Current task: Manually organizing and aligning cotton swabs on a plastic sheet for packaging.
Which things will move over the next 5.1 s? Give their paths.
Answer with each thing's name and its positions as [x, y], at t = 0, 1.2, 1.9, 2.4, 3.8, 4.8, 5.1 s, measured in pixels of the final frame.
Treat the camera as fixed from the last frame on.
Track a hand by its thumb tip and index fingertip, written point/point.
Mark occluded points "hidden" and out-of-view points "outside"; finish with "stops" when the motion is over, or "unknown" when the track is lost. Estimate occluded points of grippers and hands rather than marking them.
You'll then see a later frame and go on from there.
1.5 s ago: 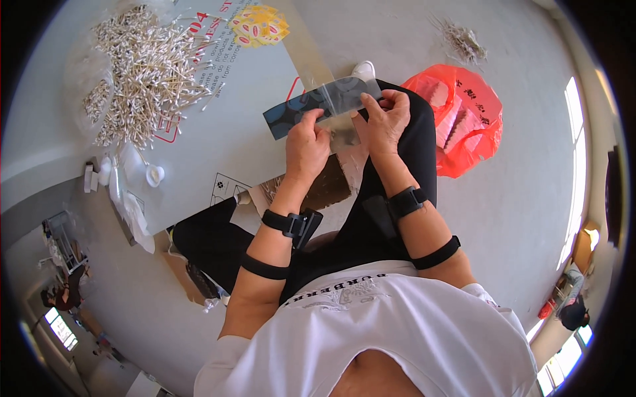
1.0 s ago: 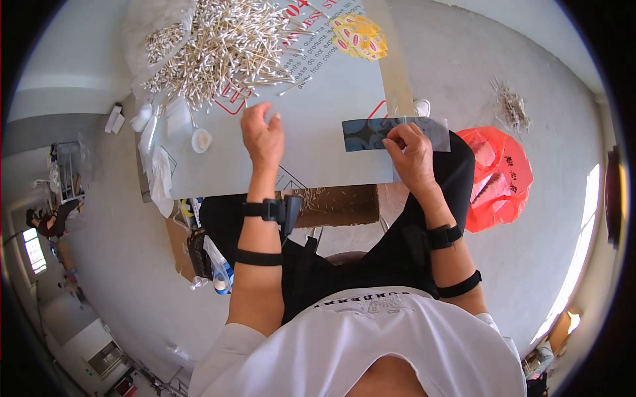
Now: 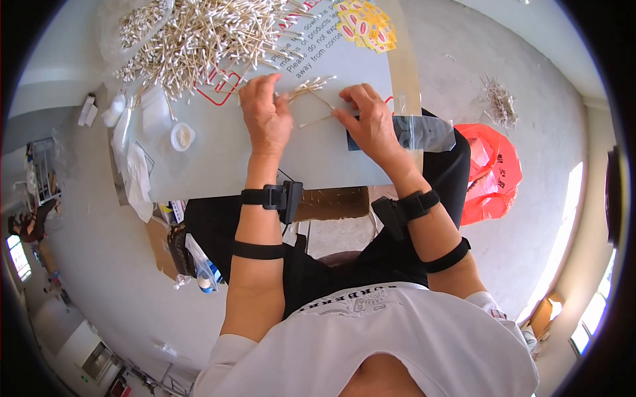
small bunch of cotton swabs: [310, 91] [307, 107] [320, 130] [328, 134] [324, 131] [324, 125] [322, 125]
left hand: [282, 97]/[285, 83] [276, 101]/[272, 101] [305, 130]/[305, 129] [313, 133]/[315, 131] [294, 118]/[294, 115] [266, 94]/[263, 93] [243, 79]/[241, 79]
right hand: [335, 118]/[342, 107] [325, 101]/[329, 97] [338, 137]/[339, 130] [345, 128]/[340, 122] [342, 134]/[341, 129] [344, 134]/[350, 107] [345, 130]/[349, 107]

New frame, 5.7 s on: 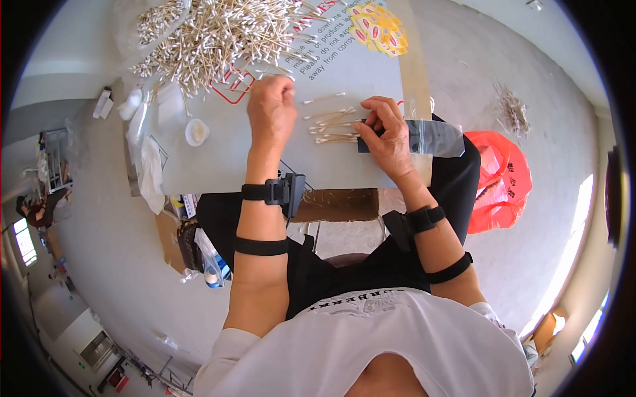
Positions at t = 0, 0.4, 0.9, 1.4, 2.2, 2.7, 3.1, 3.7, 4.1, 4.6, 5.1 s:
small bunch of cotton swabs: [333, 127] [331, 129] [331, 129] [344, 122] [343, 128] [342, 131] [340, 126] [340, 132] stops
left hand: [289, 92]/[291, 87] [262, 81]/[274, 55] [276, 82]/[269, 54] [353, 137]/[327, 96] unknown
right hand: [357, 127]/[363, 107] [282, 81]/[292, 66] [328, 83]/[331, 81] [365, 115]/[367, 99] [340, 86]/[344, 85] [391, 105]/[386, 91] [372, 109]/[372, 90] [352, 165]/[358, 153] [355, 163]/[361, 151] [374, 151]/[380, 143] [375, 150]/[379, 148]

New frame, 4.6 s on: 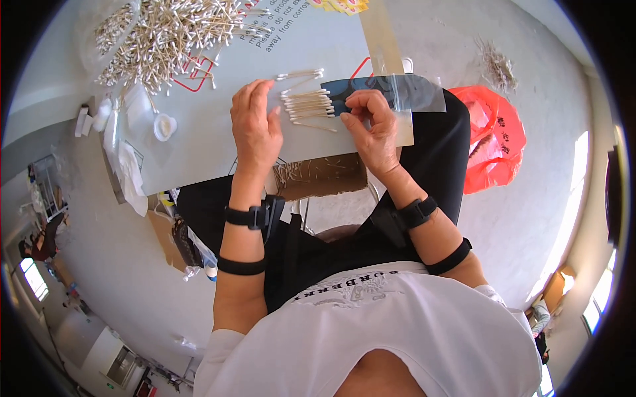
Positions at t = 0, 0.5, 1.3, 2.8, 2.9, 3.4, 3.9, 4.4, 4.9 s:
small bunch of cotton swabs: [308, 104] [308, 104] [308, 104] [317, 108] [319, 108] [320, 106] stops
left hand: [278, 108]/[275, 89] [242, 34]/[244, 29] [303, 60]/[303, 58] [321, 135]/[297, 97] [320, 129]/[294, 93] [323, 104]/[287, 71] [340, 127]/[315, 86] [340, 126]/[314, 86] unknown
right hand: [348, 114]/[352, 105] [349, 114]/[353, 110] [348, 114]/[352, 106] [344, 85]/[338, 69] [347, 85]/[341, 69] [343, 92]/[339, 76] [339, 100]/[342, 96] [340, 95]/[336, 80] [342, 117]/[333, 83]

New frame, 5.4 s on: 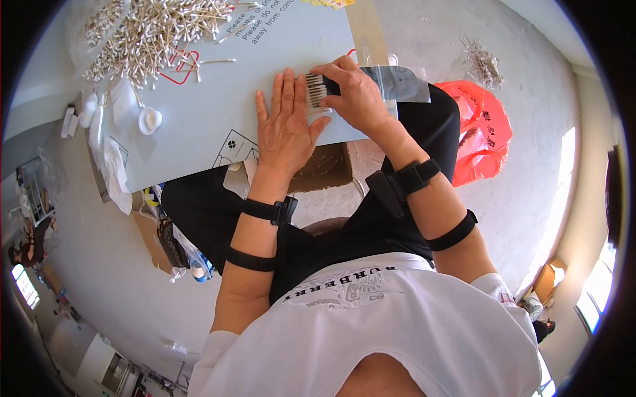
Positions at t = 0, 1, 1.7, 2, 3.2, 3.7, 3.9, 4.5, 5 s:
right hand: [327, 101]/[318, 70] [332, 113]/[339, 109] [330, 106]/[336, 101] [332, 106]/[338, 98] [333, 101]/[331, 93] [332, 102]/[330, 90] stops

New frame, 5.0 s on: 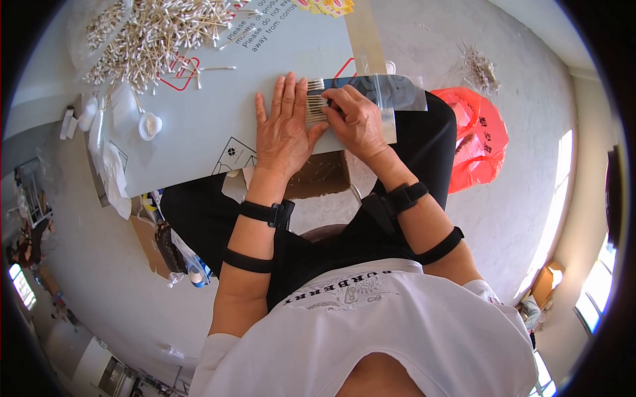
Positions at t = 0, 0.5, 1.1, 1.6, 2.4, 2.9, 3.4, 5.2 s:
right hand: [327, 108]/[327, 94] [326, 112]/[323, 78] [334, 116]/[332, 112] [334, 116]/[333, 111] [335, 115]/[331, 110] [333, 118]/[330, 112] [333, 114]/[329, 101] [301, 50]/[302, 46]

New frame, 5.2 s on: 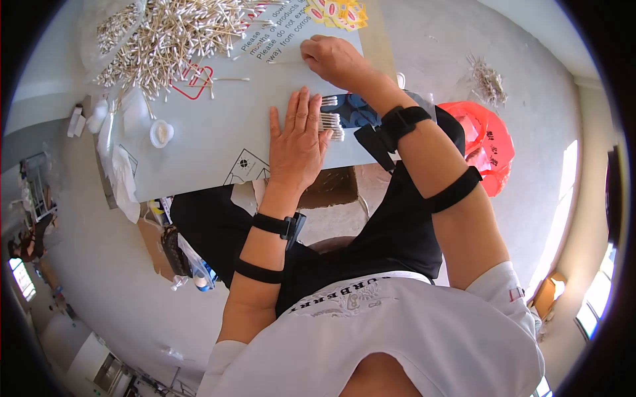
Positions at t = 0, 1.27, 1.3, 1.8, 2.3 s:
small bunch of cotton swabs: [321, 119] [325, 107] stops
right hand: [312, 64]/[313, 59] [349, 122]/[347, 116] [349, 121]/[349, 115] [351, 112]/[356, 111] [356, 114]/[356, 114]

